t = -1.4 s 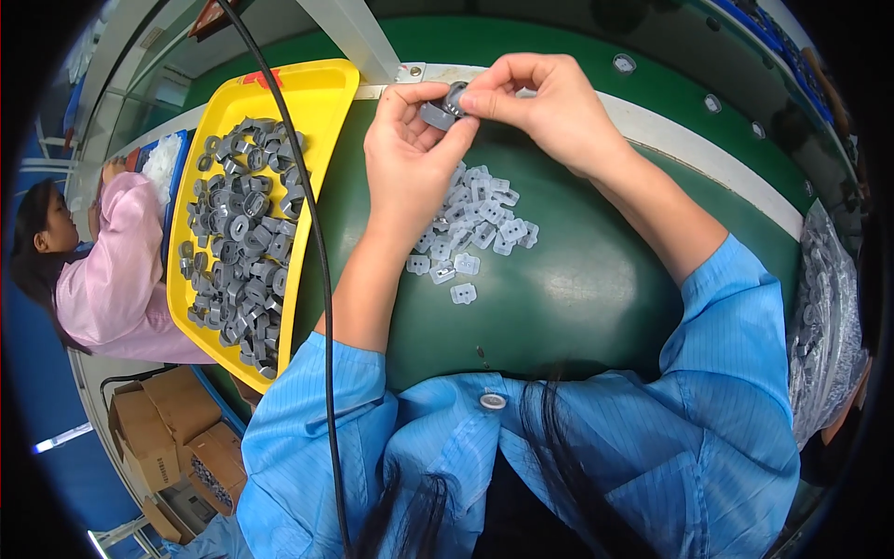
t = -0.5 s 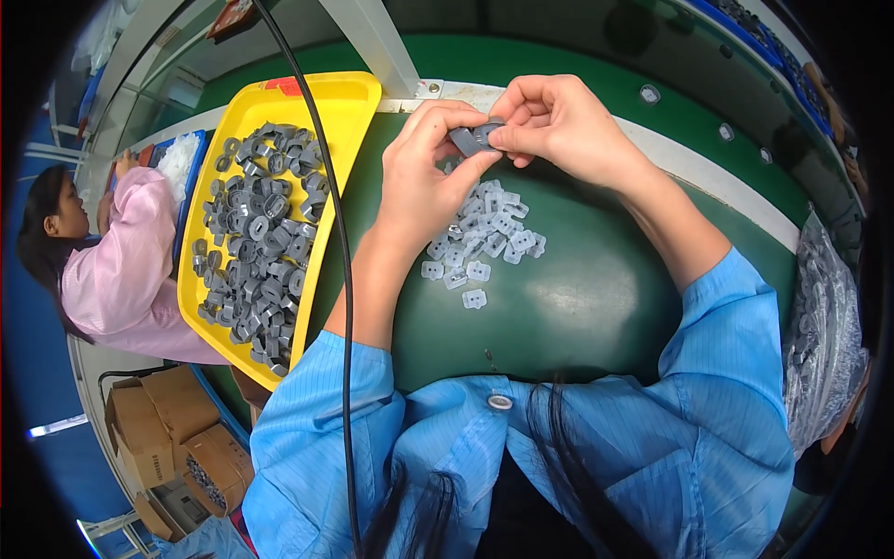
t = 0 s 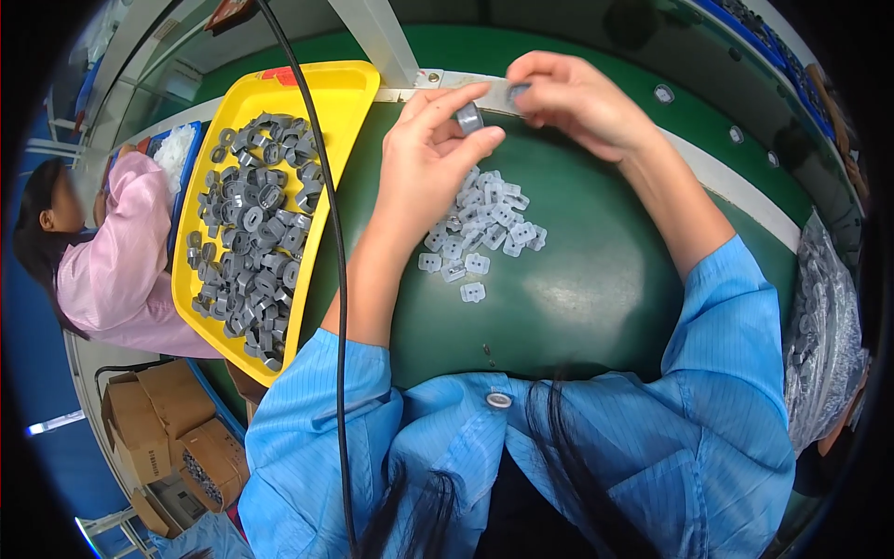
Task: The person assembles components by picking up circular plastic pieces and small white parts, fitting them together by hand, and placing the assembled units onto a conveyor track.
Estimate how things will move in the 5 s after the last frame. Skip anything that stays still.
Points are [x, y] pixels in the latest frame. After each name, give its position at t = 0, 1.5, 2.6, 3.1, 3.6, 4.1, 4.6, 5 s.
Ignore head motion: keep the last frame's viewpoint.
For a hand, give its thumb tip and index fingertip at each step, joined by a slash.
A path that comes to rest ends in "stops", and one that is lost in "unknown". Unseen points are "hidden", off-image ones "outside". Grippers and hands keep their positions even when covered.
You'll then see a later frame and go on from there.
grey circular plastic piece: [520, 95] [761, 157] stops
grey circular plastic piece: [469, 119] [475, 127] [489, 128] [575, 69] [637, 105] stops
grey circular plastic piece: hidden hidden hidden hidden [319, 123] [392, 79] [459, 108] [461, 111]
small white plastic insert: hidden hidden hidden hidden hidden [532, 162] [521, 144] [510, 126]
left hand: [497, 136]/[483, 88] [495, 138]/[475, 109] [504, 149]/[504, 107] [364, 127]/[386, 89] [327, 140]/[323, 109] [374, 70]/[397, 67] [466, 114]/[461, 91] [483, 126]/[464, 88]
right hand: [522, 93]/[514, 79] [496, 125]/[503, 115] [503, 129]/[497, 116] [570, 69]/[563, 59] [525, 114]/[516, 100] [518, 142]/[510, 119] [530, 118]/[526, 106] [512, 124]/[512, 116]

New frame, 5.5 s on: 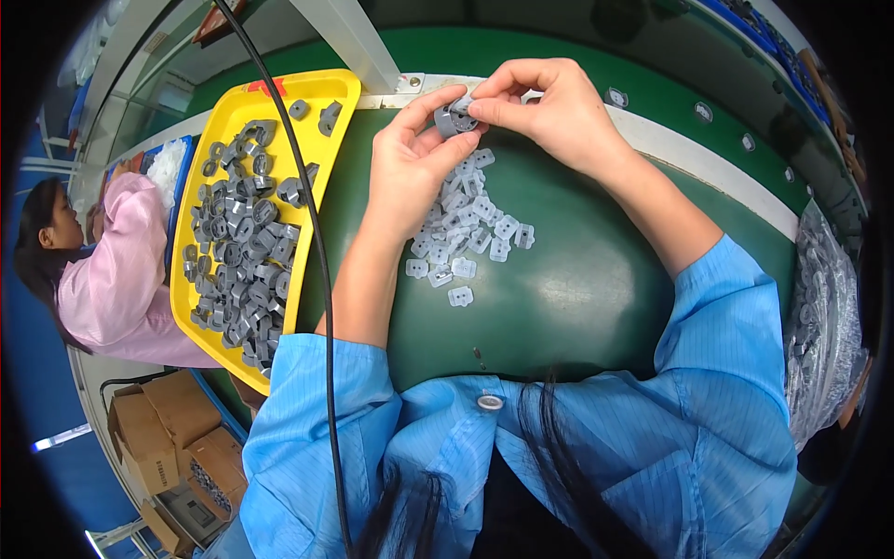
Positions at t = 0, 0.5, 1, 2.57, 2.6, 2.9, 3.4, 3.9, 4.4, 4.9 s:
grey circular plastic piece: [616, 98] [616, 98] [616, 98] hidden hidden [647, 66] [661, 73] stops
grey circular plastic piece: [460, 117] [463, 118] [472, 128] [591, 50] stops
grey circular plastic piece: [444, 123] hidden hidden [427, 120] [424, 121] [415, 223] [427, 104] [425, 111] [419, 116] [461, 148]
small white plastic insert: [462, 105] [465, 107] [472, 119] [591, 49] stops
small white plastic insert: hidden hidden hidden [479, 158] [479, 158] [479, 158] [504, 130] [453, 108] [421, 112] [460, 146]
left hand: [478, 140]/[464, 92] [474, 134]/[464, 87] [483, 141]/[474, 93] [433, 121]/[434, 102] [427, 121]/[426, 103] [410, 216]/[407, 189] [431, 104]/[424, 87] [454, 129]/[437, 93] [455, 118]/[427, 95] [483, 161]/[477, 125]
right hand: [475, 107]/[479, 104] [474, 115]/[485, 101] [473, 111]/[479, 114] [607, 96]/[611, 91] [608, 93]/[608, 85] [630, 63]/[629, 52] [509, 135]/[515, 114] [469, 115]/[477, 114] [437, 110]/[440, 105] [480, 145]/[473, 137]

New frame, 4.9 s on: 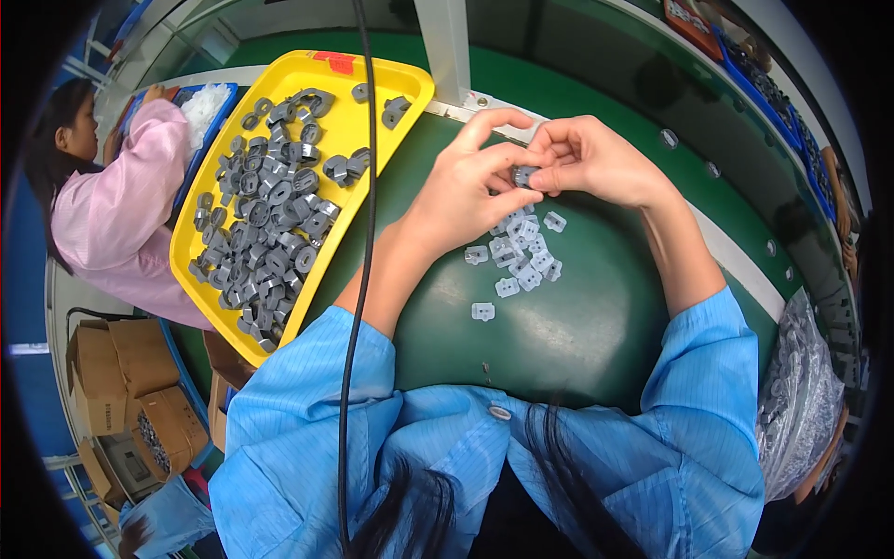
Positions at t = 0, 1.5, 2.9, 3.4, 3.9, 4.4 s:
grey circular plastic piece: [525, 176] [658, 135] stops
grey circular plastic piece: hidden [483, 104] [530, 146] [531, 152] [593, 112] [647, 143]
grey circular plastic piece: hidden hidden [505, 152] [509, 154] [475, 132] [485, 137]
grey circular plastic piece: hidden hidden hidden [494, 156] [457, 136] [468, 139]
small white plastic insert: [525, 175] [658, 135] stops
small white plastic insert: [555, 221] [555, 221] [533, 141] [535, 148] [593, 109] [647, 143]
left hand: [533, 192]/[539, 159] [490, 112]/[484, 90] [534, 166]/[526, 132] [521, 173]/[524, 139] [494, 147]/[480, 108] [494, 150]/[481, 116]
right hand: [534, 178]/[529, 169] [562, 190]/[568, 180] [531, 137]/[526, 129] [537, 156]/[536, 145] [590, 113]/[594, 103] [539, 187]/[520, 166]

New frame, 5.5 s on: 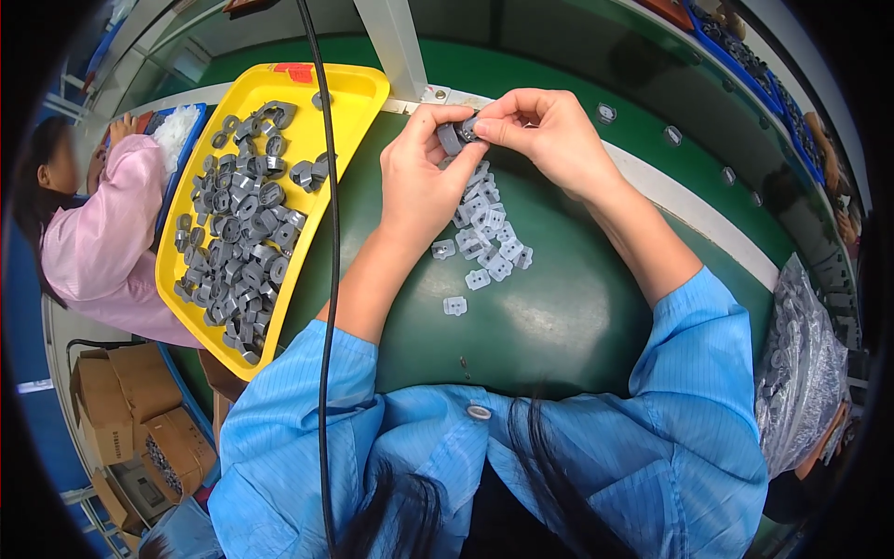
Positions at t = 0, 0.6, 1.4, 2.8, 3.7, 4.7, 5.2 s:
grey circular plastic piece: [471, 130] [491, 150] [488, 141] [654, 126] stops
grey circular plastic piece: [448, 138] [471, 157] [475, 152] [458, 131] [475, 153] [494, 162] [488, 146]
small white plastic insert: [472, 124] [493, 145] hidden [654, 126] stops
small white plastic insert: hidden hidden hidden [516, 143] hidden [494, 161] [488, 145]
left hand: [484, 144]/[469, 116] [493, 164]/[499, 133] [495, 153]/[494, 123] [475, 150]/[451, 116] [503, 167]/[487, 125] [499, 178]/[499, 143] [490, 168]/[497, 133]
right hand: [477, 130]/[482, 123] [503, 149]/[507, 143] [500, 129]/[493, 120] [524, 142]/[534, 135] [489, 152]/[495, 148] [498, 156]/[496, 154] [507, 140]/[500, 132]

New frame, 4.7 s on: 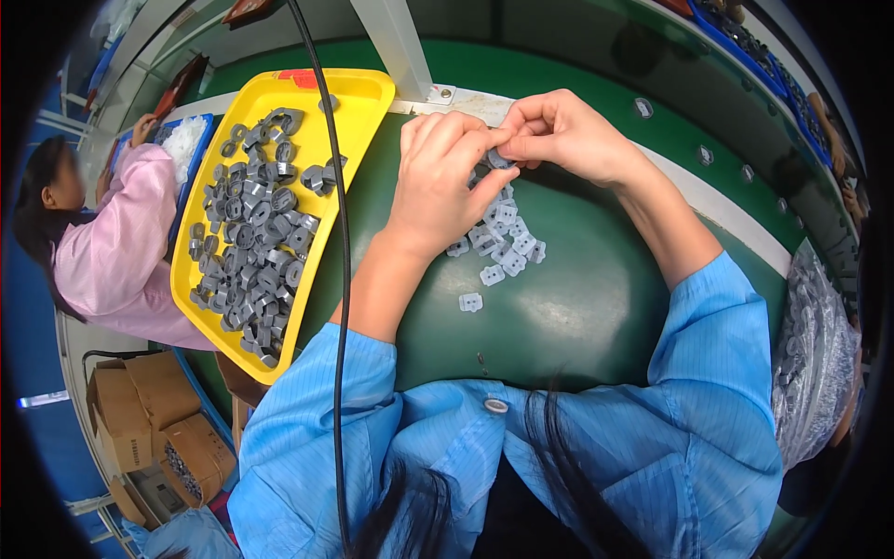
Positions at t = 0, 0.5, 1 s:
right hand: [502, 150]/[500, 148] [510, 134]/[503, 127] [508, 145]/[496, 125]

